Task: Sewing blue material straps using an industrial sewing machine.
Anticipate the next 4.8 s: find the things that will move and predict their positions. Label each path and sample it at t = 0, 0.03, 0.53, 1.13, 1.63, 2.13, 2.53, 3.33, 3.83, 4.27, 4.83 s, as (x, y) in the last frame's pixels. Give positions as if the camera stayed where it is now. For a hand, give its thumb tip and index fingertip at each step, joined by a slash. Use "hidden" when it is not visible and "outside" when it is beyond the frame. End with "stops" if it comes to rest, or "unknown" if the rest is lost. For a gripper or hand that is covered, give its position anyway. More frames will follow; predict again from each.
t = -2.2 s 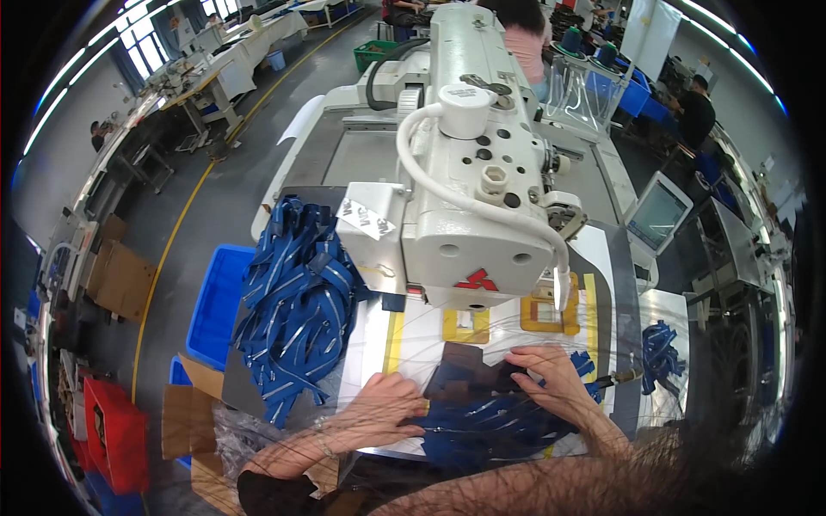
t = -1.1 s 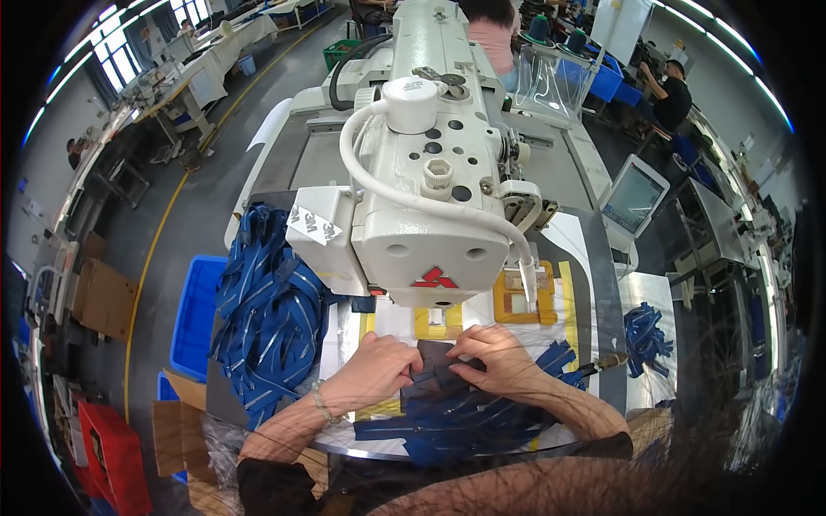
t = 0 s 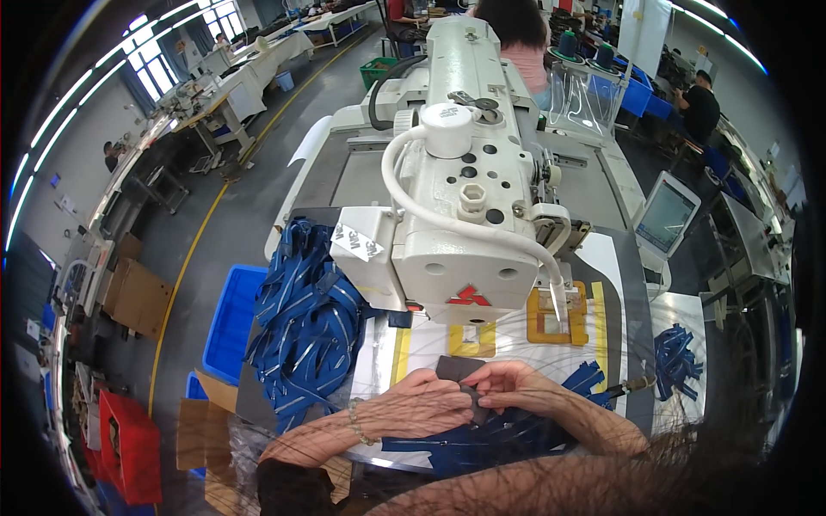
small dark fabric patch: (472, 397) (473, 397) (469, 397) (470, 396) (470, 398) (469, 399) (469, 398) (470, 380) (470, 396) (467, 394) (464, 379)
blue zipper strap with end tab: hidden hidden hidden (332, 303) (310, 308) (302, 312) (293, 302) (296, 311) stops
left hand: (462, 422)/(473, 410) (456, 422)/(466, 405) (317, 304)/(312, 296) (341, 314)/(332, 286) (316, 334)/(323, 296) (295, 330)/(301, 301) (282, 314)/(285, 285) (431, 380)/(443, 356) (456, 423)/(470, 415) (447, 412)/(456, 403) (462, 383)/(454, 377)
right hand: (479, 402)/(464, 385) (480, 402)/(465, 385) (479, 400)/(466, 383) (481, 398)/(467, 383) (481, 398)/(468, 383) (482, 398)/(468, 383) (481, 398)/(468, 382) (485, 383)/(476, 364) (476, 397)/(468, 379) (477, 388)/(475, 388) (472, 399)/(471, 378)

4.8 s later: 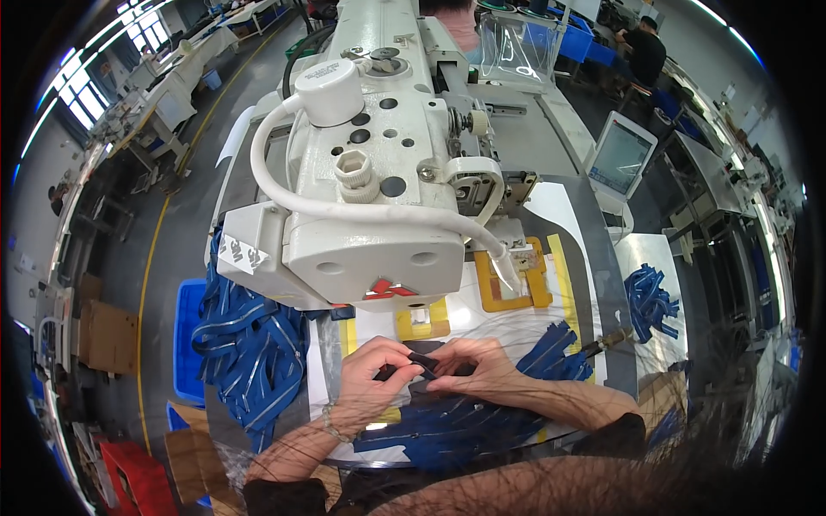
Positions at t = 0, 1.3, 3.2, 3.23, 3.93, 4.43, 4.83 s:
left hand: (419, 370)/(409, 364) (416, 363)/(401, 355) (426, 387)/(400, 386) (427, 387)/(400, 385) (420, 370)/(407, 374) (418, 372)/(411, 373) (420, 356)/(401, 359)
right hand: (434, 385)/(429, 362) (436, 373)/(434, 368) (432, 384)/(446, 383) (431, 382)/(445, 382) (427, 378)/(441, 380) (427, 378)/(440, 379) (425, 361)/(436, 360)

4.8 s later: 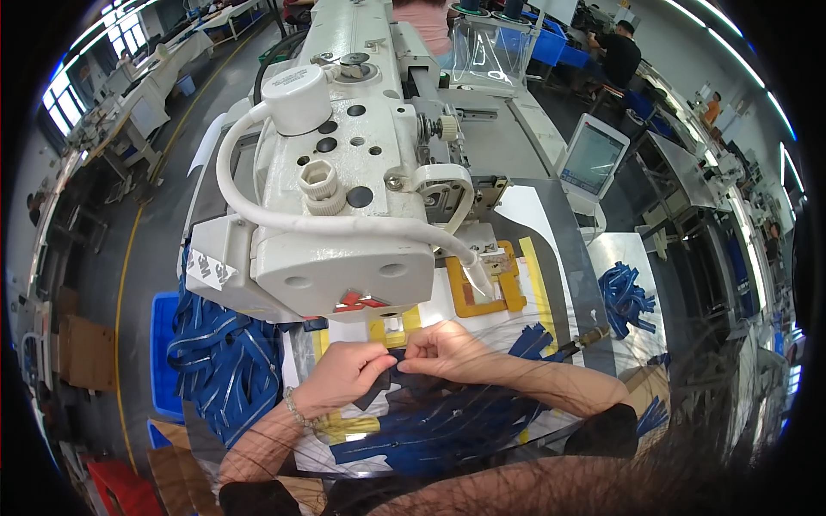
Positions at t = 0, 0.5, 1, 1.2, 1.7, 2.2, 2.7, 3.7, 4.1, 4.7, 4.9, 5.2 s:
small dark fabric patch: (396, 357) (391, 323) (395, 324) (398, 324) (396, 326) (396, 330) (399, 329) (396, 321) (396, 321) hidden hidden hidden
blue zipper strap: (388, 445) (388, 445) (388, 445) (388, 445) (388, 445) (388, 445) (388, 445) (395, 442) (433, 353) (426, 315) stops
left hand: (396, 364)/(376, 368) (377, 356)/(380, 331) (389, 365)/(389, 330) (387, 368)/(390, 330) (375, 368)/(384, 331) (376, 366)/(385, 331) (376, 366)/(385, 331) (377, 362)/(384, 327) (369, 352)/(384, 324) stops
right hand: (401, 369)/(412, 368) (392, 317)/(406, 327) (397, 320)/(408, 324) (411, 327)/(418, 322) (438, 344)/(409, 329) (437, 343)/(406, 326) (439, 336)/(414, 317) (436, 442)/(413, 433) (488, 334)/(468, 331) (482, 309)/(465, 300) (479, 311)/(461, 304) (481, 315)/(464, 306)

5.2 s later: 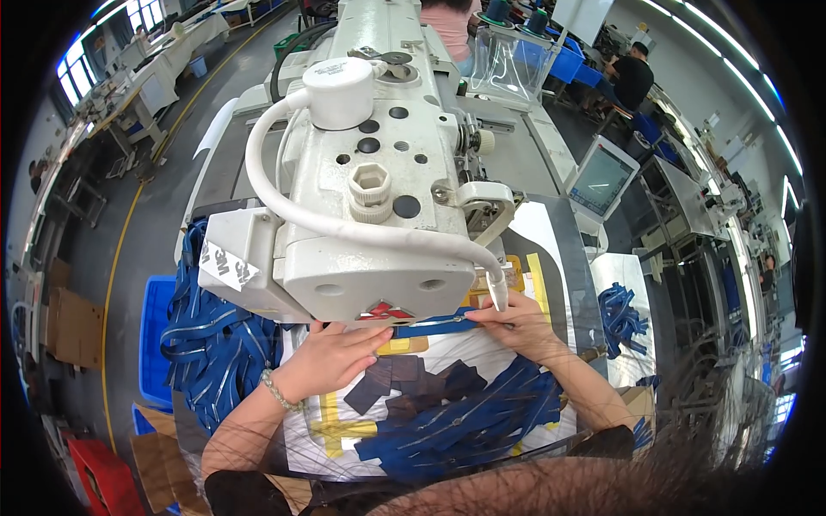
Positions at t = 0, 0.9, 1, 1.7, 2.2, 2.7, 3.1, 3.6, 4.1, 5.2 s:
left hand: (368, 361)/(385, 334) (368, 363)/(385, 334) (371, 366)/(386, 335) (373, 378)/(375, 364) (370, 376)/(367, 367) (364, 369)/(364, 360) (364, 364)/(369, 356) (362, 359)/(376, 354) (353, 362)/(368, 355) (362, 369)/(378, 359)
right hand: (485, 327)/(470, 317) (408, 265)/(409, 240) (421, 273)/(425, 250) (459, 349)/(440, 334) (461, 348)/(442, 334) (456, 346)/(437, 334) (449, 348)/(434, 337) (460, 350)/(438, 339) (464, 349)/(443, 336) (468, 354)/(453, 345)

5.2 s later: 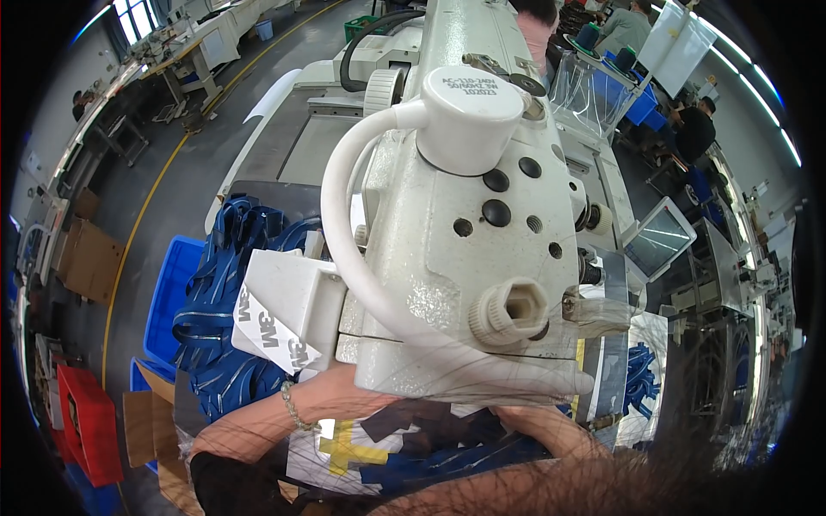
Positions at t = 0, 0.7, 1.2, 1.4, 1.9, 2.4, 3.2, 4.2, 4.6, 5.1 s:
blue zipper strap: hidden hidden hidden hidden hidden hidden (450, 368) (440, 365) (438, 364) (470, 367)
left hand: (387, 397)/(403, 387) (382, 407)/(397, 395) (383, 409)/(399, 397) (389, 409)/(406, 391) (402, 396)/(423, 373) (401, 382)/(429, 367) (402, 382)/(430, 364) (402, 384)/(418, 358) (404, 379)/(424, 353) (401, 376)/(424, 354)
right hand: (494, 398)/(483, 388) (492, 394)/(477, 377) (490, 395)/(472, 378) (490, 397)/(476, 381) (475, 388)/(463, 377) (447, 383)/(432, 370) (478, 385)/(453, 376) (470, 395)/(453, 379) stops

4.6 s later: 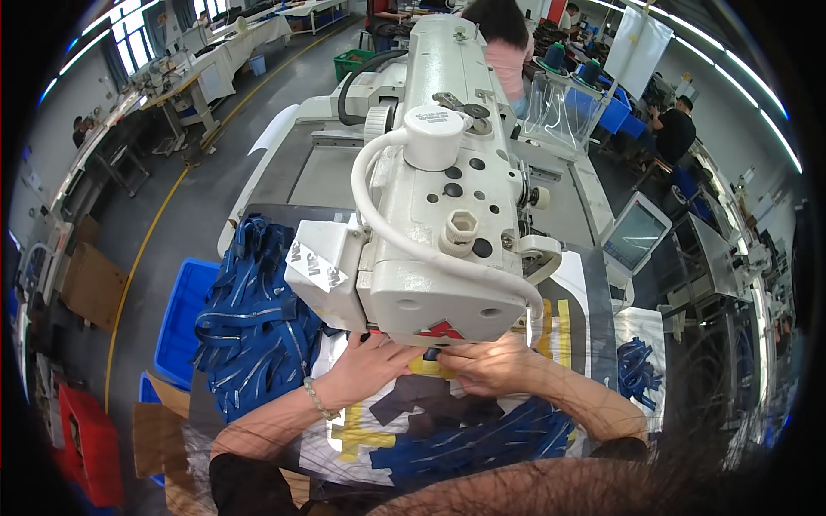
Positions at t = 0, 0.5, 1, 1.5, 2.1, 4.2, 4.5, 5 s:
blue zipper strap: (436, 353) (465, 355) (470, 355) (469, 353) (468, 353) (473, 350) (463, 358) hidden
left hand: (406, 371)/(423, 344) (404, 369)/(423, 347) (401, 372)/(422, 350) (402, 370)/(420, 349) (402, 367)/(422, 346) (409, 369)/(384, 337) (406, 376)/(388, 355) (407, 378)/(398, 361)
right hand: (464, 377)/(447, 362) (464, 379)/(447, 361) (466, 375)/(452, 360) (466, 372)/(453, 358) (462, 373)/(453, 356) (461, 370)/(465, 353) (471, 341)/(476, 311) (467, 370)/(457, 349)

